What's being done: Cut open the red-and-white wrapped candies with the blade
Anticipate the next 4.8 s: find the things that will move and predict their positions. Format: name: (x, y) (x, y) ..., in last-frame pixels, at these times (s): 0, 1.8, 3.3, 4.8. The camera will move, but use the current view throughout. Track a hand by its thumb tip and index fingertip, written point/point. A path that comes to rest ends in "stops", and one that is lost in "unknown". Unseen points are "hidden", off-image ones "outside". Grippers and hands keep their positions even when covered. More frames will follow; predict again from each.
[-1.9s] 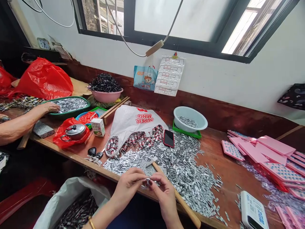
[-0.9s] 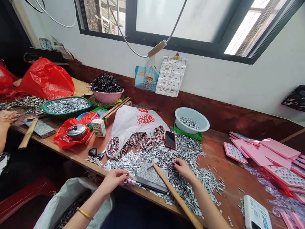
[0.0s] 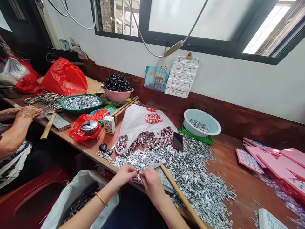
wooden-handled hammer: (179, 191) (160, 186) (188, 195) (188, 195)
red-and-white patterned piece with metal clasp: (138, 179) (140, 181) (150, 174) (147, 176)
left hand: (140, 173)/(139, 177) (139, 174)/(138, 178) (146, 173)/(150, 173) (145, 174)/(149, 175)
right hand: (143, 174)/(140, 178) (170, 199)/(158, 181) (185, 166)/(185, 169) (153, 177)/(150, 174)

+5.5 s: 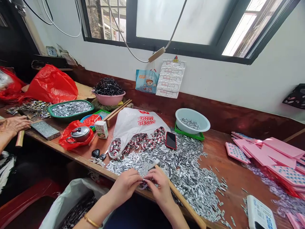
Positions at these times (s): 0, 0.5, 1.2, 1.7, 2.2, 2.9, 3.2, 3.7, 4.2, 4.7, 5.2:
wooden-handled hammer: (176, 193) (176, 193) (176, 193) (176, 193) (176, 193) (176, 193) (176, 193) (176, 193) (170, 184) (154, 185) (152, 188)
red-and-white patterned piece with metal clasp: (143, 183) (148, 182) (136, 183) (133, 182) stops
left hand: (141, 179)/(145, 184) (146, 180)/(149, 182) (136, 177)/(134, 181) (134, 178)/(131, 181) stops
right hand: (146, 180)/(143, 181) (149, 178)/(148, 181) (175, 165)/(173, 167) (173, 165)/(171, 163) (148, 174)/(145, 175) (136, 178)/(135, 181) (136, 178)/(136, 182) (139, 182)/(135, 184) (175, 191)/(170, 180) (166, 197)/(154, 181) (167, 199)/(153, 183)

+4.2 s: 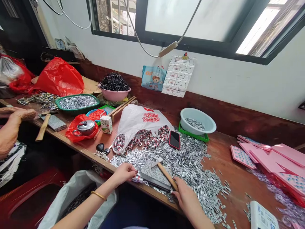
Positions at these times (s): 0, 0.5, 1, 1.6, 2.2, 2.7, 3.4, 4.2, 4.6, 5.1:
wooden-handled hammer: (173, 183) (159, 182) (156, 185) (155, 185) (182, 183) stops
red-and-white patterned piece with metal clasp: (137, 179) (137, 179) (136, 178) (136, 179) (92, 201) hidden hidden hidden hidden hidden
red-and-white patterned piece with metal clasp: hidden hidden hidden hidden hidden hidden (145, 165) (145, 172) stops
left hand: (138, 174)/(135, 175) (137, 174)/(135, 175) (137, 174)/(135, 176) (136, 175)/(135, 176) (98, 194)/(102, 196) (141, 146)/(143, 147) (145, 163)/(143, 163) (141, 168)/(142, 169) (141, 170)/(143, 171) (143, 169)/(146, 170)
right hand: (177, 189)/(172, 179) (168, 195)/(158, 178) (169, 197)/(156, 180) (166, 195)/(153, 178) (185, 185)/(182, 176) (185, 171)/(182, 173) (188, 171)/(184, 175) (151, 169)/(147, 169) (151, 171)/(147, 172) (149, 173)/(148, 170)

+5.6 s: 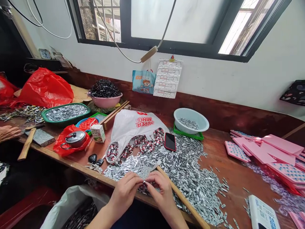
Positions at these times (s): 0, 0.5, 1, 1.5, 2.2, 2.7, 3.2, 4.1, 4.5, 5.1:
wooden-handled hammer: (179, 193) (179, 193) (179, 193) (179, 193) (179, 193) (179, 193) (165, 179) (148, 193) (148, 193) (173, 189)
red-and-white patterned piece with metal clasp: (144, 184) (138, 190) (132, 189) (133, 187) (133, 189) (133, 188) (134, 187) (134, 188) (133, 188) (140, 179)
left hand: (141, 183)/(145, 184) (137, 183)/(136, 185) (133, 182)/(128, 186) (135, 180)/(130, 185) (134, 181)/(130, 185) (134, 181)/(130, 185) (134, 182)/(131, 184) (132, 184)/(131, 185) (133, 184)/(132, 186) (135, 177)/(139, 179)
right hand: (146, 183)/(143, 184) (180, 168)/(180, 169) (167, 174)/(163, 169) (138, 179)/(136, 181) (135, 179)/(134, 182) (136, 181)/(134, 183) (165, 184)/(163, 174) (160, 202)/(148, 187) (158, 200)/(148, 184) (170, 189)/(163, 175)

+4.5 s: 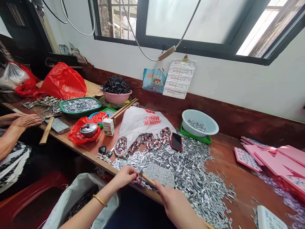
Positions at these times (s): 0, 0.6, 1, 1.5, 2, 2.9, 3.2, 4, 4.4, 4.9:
wooden-handled hammer: (156, 186) (179, 186) (181, 193) stops
red-and-white patterned piece with metal clasp: (139, 181) (146, 173) (149, 177) (149, 178) (148, 179) (150, 184) (152, 181) (144, 179) (139, 179) (138, 179)
left hand: (139, 177)/(138, 179) (141, 171)/(145, 173) (147, 173)/(149, 175) (147, 175)/(149, 178) (146, 175)/(146, 179) (146, 180)/(150, 184) (148, 178)/(152, 180) (144, 174)/(142, 177) (140, 174)/(136, 176) (140, 175)/(137, 177)
right hand: (163, 195)/(154, 179) (174, 187)/(168, 173) (180, 168)/(179, 171) (184, 170)/(179, 169) (152, 176)/(148, 179) (153, 182)/(149, 179) (156, 182)/(153, 180) (178, 167)/(180, 169) (186, 163)/(185, 164) (173, 169)/(171, 169)

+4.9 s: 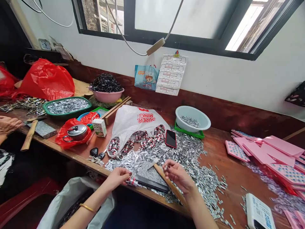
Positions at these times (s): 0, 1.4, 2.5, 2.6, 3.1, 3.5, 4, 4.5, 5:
wooden-handled hammer: (174, 188) (174, 188) (149, 186) (148, 186) (153, 184) (151, 187) (173, 187) stops
red-and-white patterned piece with metal clasp: (132, 180) (133, 182) (133, 183) (132, 184) (133, 184) (133, 181) (142, 173) (144, 176) (144, 180)
left hand: (134, 176)/(131, 178) (134, 176)/(131, 179) (133, 177)/(131, 179) (133, 177)/(131, 179) (133, 178)/(132, 181) (132, 178)/(132, 181) (142, 175)/(143, 173) (141, 176)/(143, 178) (142, 178)/(143, 181)
right hand: (166, 167)/(165, 167) (137, 175)/(134, 177) (159, 193)/(147, 180) (158, 194)/(147, 180) (159, 193)/(148, 178) (158, 193)/(146, 179) (174, 175)/(169, 170) (178, 165)/(175, 167) (149, 176)/(146, 179)

